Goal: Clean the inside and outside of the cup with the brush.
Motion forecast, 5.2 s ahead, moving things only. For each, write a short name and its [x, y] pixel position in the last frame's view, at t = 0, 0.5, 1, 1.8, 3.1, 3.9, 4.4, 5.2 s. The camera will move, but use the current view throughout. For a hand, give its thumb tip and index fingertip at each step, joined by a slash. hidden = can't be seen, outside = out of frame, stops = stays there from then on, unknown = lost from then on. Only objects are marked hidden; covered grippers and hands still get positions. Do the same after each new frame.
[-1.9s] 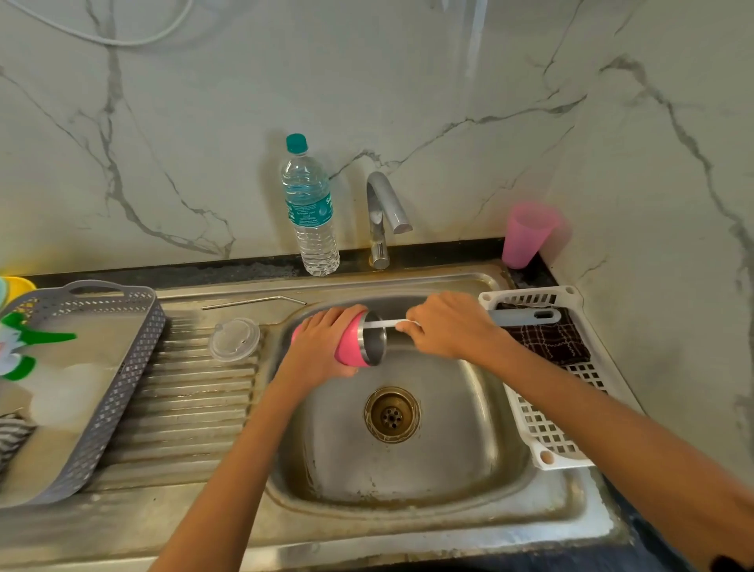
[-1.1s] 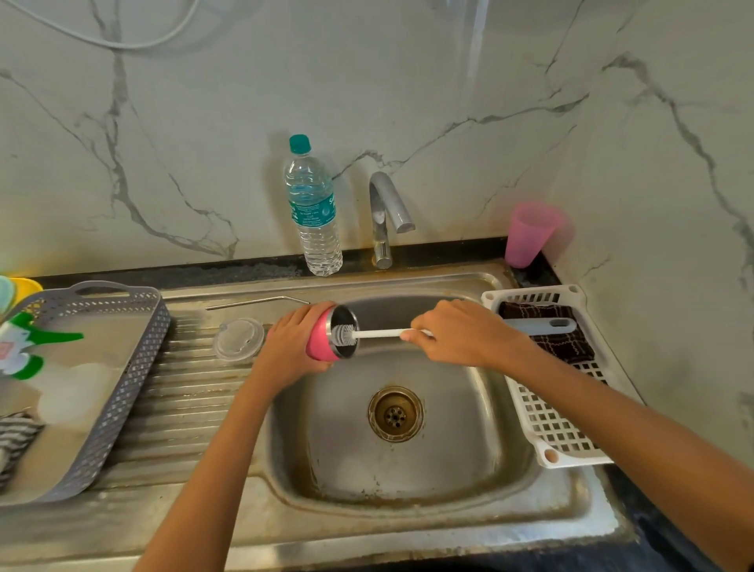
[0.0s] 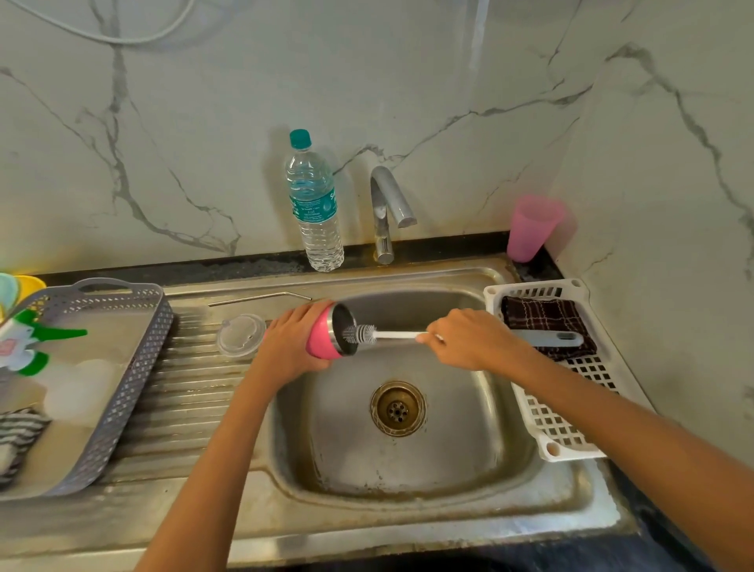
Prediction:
pink steel tumbler with bear face: [317, 334] [335, 348] [322, 347] [325, 350] [333, 348] [355, 340] [345, 335] [357, 336]
white bottle brush with gray handle: [459, 337] [444, 326] [446, 312] [460, 310] [460, 327] [442, 337] [453, 325] [450, 347]
left hand: [333, 366]/[330, 302] [349, 382]/[352, 315] [337, 381]/[342, 312] [341, 382]/[343, 314] [352, 380]/[354, 316] [369, 373]/[375, 310] [360, 366]/[363, 302] [368, 367]/[373, 304]
right hand: [420, 329]/[435, 343] [397, 324]/[420, 335] [399, 310]/[426, 322] [413, 310]/[442, 323] [419, 325]/[445, 338] [395, 339]/[422, 348] [411, 321]/[426, 334] [404, 342]/[420, 352]

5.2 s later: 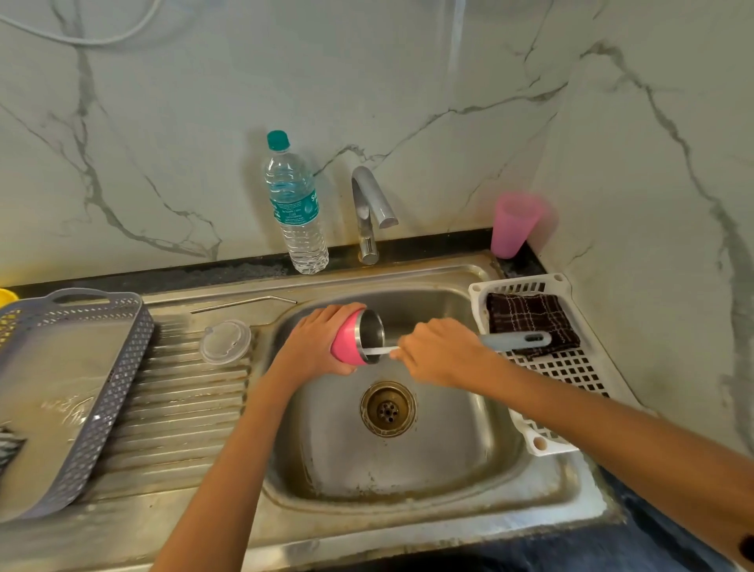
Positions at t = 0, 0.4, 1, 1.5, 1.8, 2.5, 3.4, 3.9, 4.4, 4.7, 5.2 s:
pink steel tumbler with bear face: [343, 339] [337, 343] [334, 329] [335, 330] [341, 330] [336, 323] [328, 338] [323, 334] [324, 342] [320, 335] [322, 346]
white bottle brush with gray handle: [436, 347] [440, 338] [434, 340] [437, 316] [431, 338] [432, 332] [447, 326] [449, 334] [440, 344] [447, 342] [445, 330]
left hand: [355, 369]/[358, 306] [349, 375]/[354, 312] [346, 362]/[351, 298] [347, 364]/[358, 299] [351, 363]/[359, 297] [344, 355]/[357, 290] [336, 369]/[347, 307] [329, 367]/[342, 304] [333, 373]/[341, 310] [329, 368]/[340, 304] [332, 377]/[339, 314]
right hand: [390, 344]/[407, 352] [392, 339]/[414, 349] [398, 337]/[410, 352] [393, 315]/[413, 327] [388, 336]/[407, 345] [396, 327]/[408, 338] [406, 323]/[422, 339] [412, 328]/[429, 346] [399, 343]/[423, 353] [406, 339]/[426, 352] [401, 325]/[421, 340]

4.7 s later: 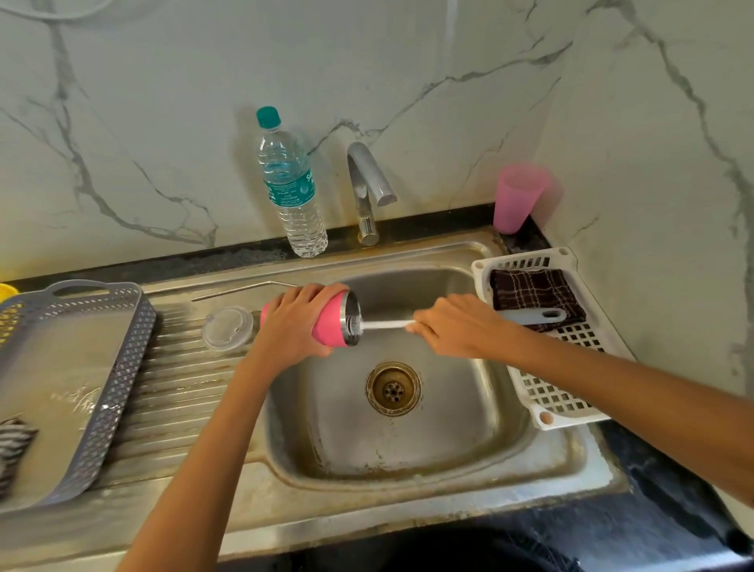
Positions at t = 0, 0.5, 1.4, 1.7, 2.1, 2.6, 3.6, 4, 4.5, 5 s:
pink steel tumbler with bear face: [322, 318] [324, 329] [347, 329] [355, 325] [337, 316] [336, 314] [319, 310] [313, 304] [333, 310] [359, 315]
white bottle brush with gray handle: [450, 321] [447, 309] [406, 344] [406, 331] [403, 334] [412, 339] [400, 348] [401, 344] [400, 328] [407, 322]
left hand: [332, 351]/[340, 286] [336, 360]/[340, 297] [328, 304]/[345, 310] [339, 296]/[352, 308] [323, 281]/[325, 301] [324, 277]/[325, 296] [301, 274]/[309, 294] [295, 270]/[310, 285] [319, 274]/[322, 293] [346, 278]/[330, 302]
right hand: [408, 319]/[429, 331] [403, 306]/[424, 319] [398, 339]/[409, 361] [395, 324]/[401, 348] [396, 327]/[404, 348] [402, 334]/[413, 359] [392, 343]/[404, 369] [396, 339]/[408, 367] [394, 322]/[407, 353] [399, 314]/[407, 346]

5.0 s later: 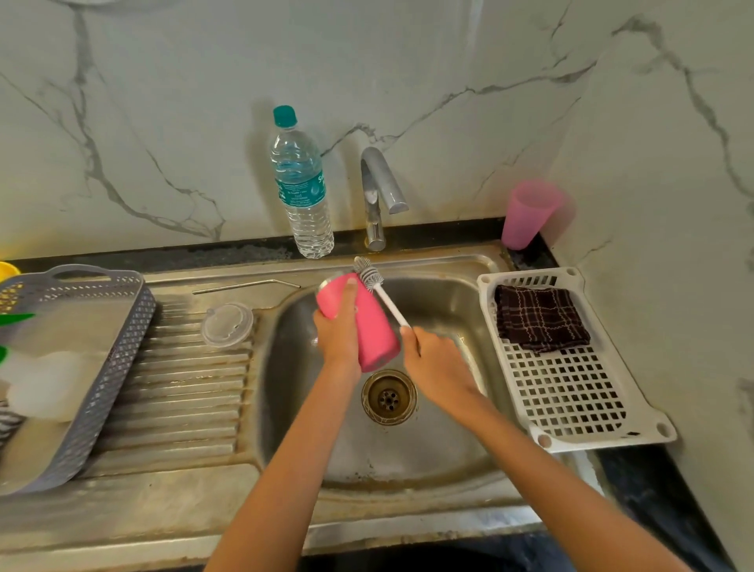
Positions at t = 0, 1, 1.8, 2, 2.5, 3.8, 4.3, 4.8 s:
pink steel tumbler with bear face: [362, 321] [330, 301] [354, 314] [357, 320] [349, 304] [317, 303] [326, 306] [337, 310]
white bottle brush with gray handle: [410, 333] [415, 353] [412, 328] [406, 335] [409, 333] [399, 349] [405, 349] [399, 320]
left hand: [351, 283]/[332, 305] [319, 263]/[317, 284] [335, 286]/[356, 294] [337, 283]/[356, 295] [327, 269]/[353, 284] [296, 268]/[324, 278] [305, 266]/[326, 284] [314, 277]/[343, 289]
right hand: [402, 324]/[408, 356] [408, 351]/[418, 380] [407, 322]/[413, 353] [400, 325]/[408, 358] [401, 325]/[408, 353] [394, 346]/[406, 376] [398, 346]/[407, 377] [390, 313]/[403, 347]

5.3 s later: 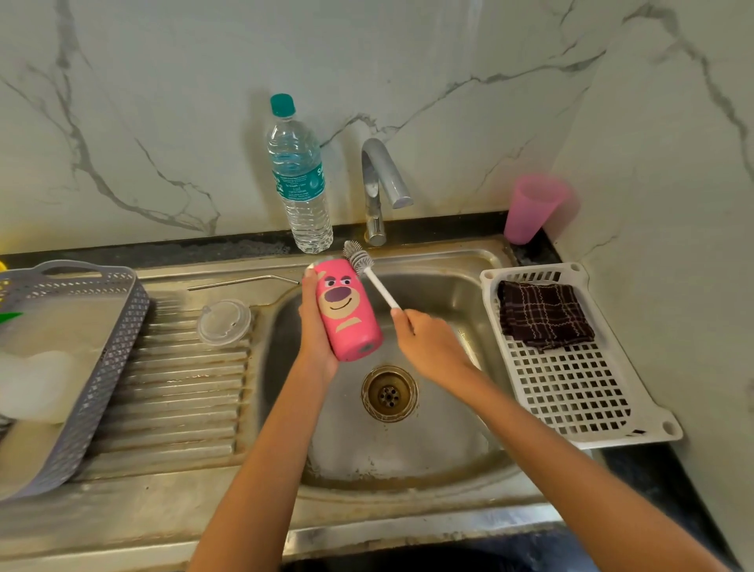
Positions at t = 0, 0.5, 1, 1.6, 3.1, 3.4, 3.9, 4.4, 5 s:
pink steel tumbler with bear face: [344, 309] [341, 307] [329, 301] [336, 313] [344, 304] [357, 318] [351, 313] [334, 318] [337, 315]
white bottle brush with gray handle: [402, 315] [412, 334] [395, 334] [402, 331] [403, 326] [411, 329] [406, 324] [400, 347] [406, 341]
left hand: [318, 275]/[346, 286] [326, 266]/[343, 282] [321, 264]/[323, 276] [322, 279]/[334, 292] [327, 276]/[340, 284] [349, 286]/[351, 299] [342, 274]/[333, 296] [321, 287]/[334, 297] [319, 284]/[335, 292]
right hand: [393, 306]/[403, 340] [405, 330]/[418, 365] [388, 331]/[400, 366] [396, 324]/[407, 358] [396, 321]/[406, 354] [405, 322]/[413, 355] [398, 315]/[405, 344] [395, 342]/[402, 369] [399, 335]/[410, 370]

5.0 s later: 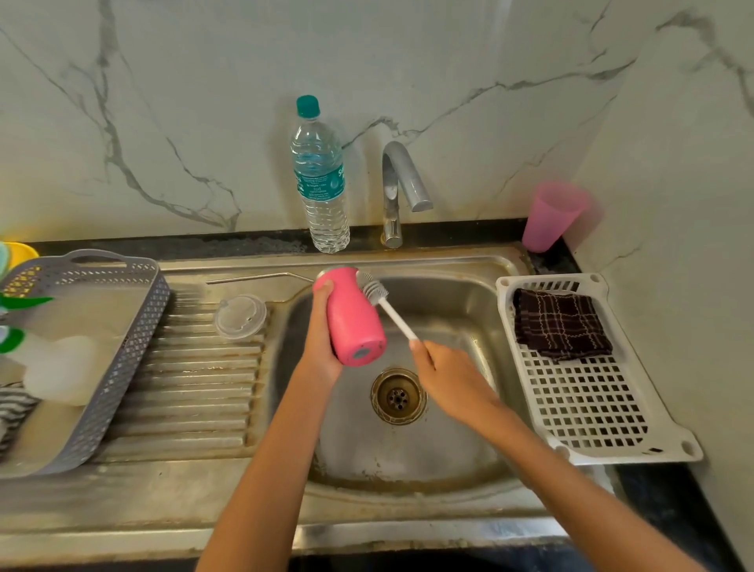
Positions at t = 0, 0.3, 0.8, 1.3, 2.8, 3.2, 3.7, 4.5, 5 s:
pink steel tumbler with bear face: [351, 315] [334, 312] [346, 317] [353, 324] [367, 322] [377, 319] [348, 305] [347, 306] [346, 313]
white bottle brush with gray handle: [419, 344] [417, 368] [419, 351] [411, 334] [420, 326] [432, 320] [413, 321] [417, 322] [415, 335]
left hand: [335, 284]/[350, 293] [316, 280]/[335, 289] [326, 286]/[346, 297] [333, 295]/[353, 305] [354, 294]/[366, 305] [361, 290]/[381, 303] [325, 280]/[358, 282] [320, 285]/[358, 283] [325, 292]/[349, 298]
right hand: [413, 338]/[422, 374] [412, 364]/[422, 400] [413, 345]/[423, 381] [404, 324]/[414, 360] [412, 317]/[422, 351] [424, 314]/[430, 345] [407, 315]/[416, 349] [411, 316]/[423, 350] [411, 328]/[426, 363]

